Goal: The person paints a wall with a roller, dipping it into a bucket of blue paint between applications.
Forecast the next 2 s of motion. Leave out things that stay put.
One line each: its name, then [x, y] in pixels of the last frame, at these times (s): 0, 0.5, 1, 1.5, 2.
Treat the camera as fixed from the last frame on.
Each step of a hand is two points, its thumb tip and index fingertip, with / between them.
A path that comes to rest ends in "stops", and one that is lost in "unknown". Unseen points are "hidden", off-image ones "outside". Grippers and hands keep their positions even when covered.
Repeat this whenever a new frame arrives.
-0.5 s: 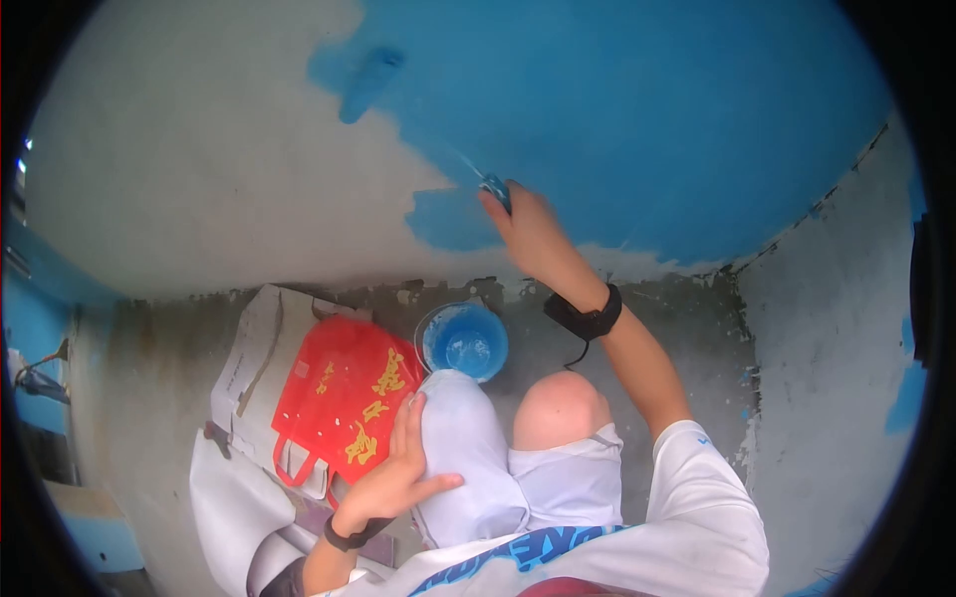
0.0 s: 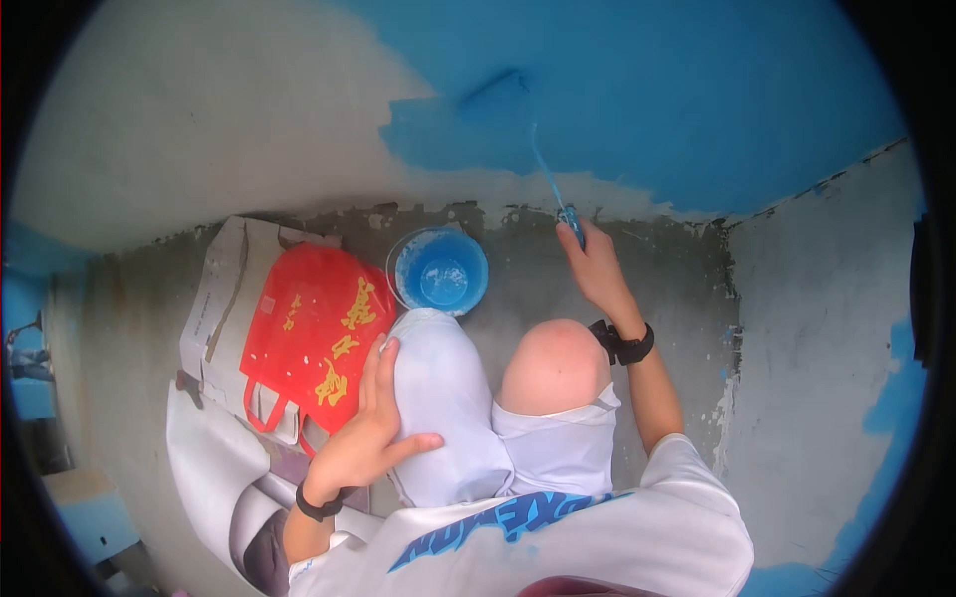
small blue paint roller: [536, 149] [477, 276] [467, 280] stops
right hand: [561, 228]/[568, 238] [522, 301]/[544, 311] [502, 285]/[519, 293] [499, 290]/[510, 288] [494, 289]/[503, 286]

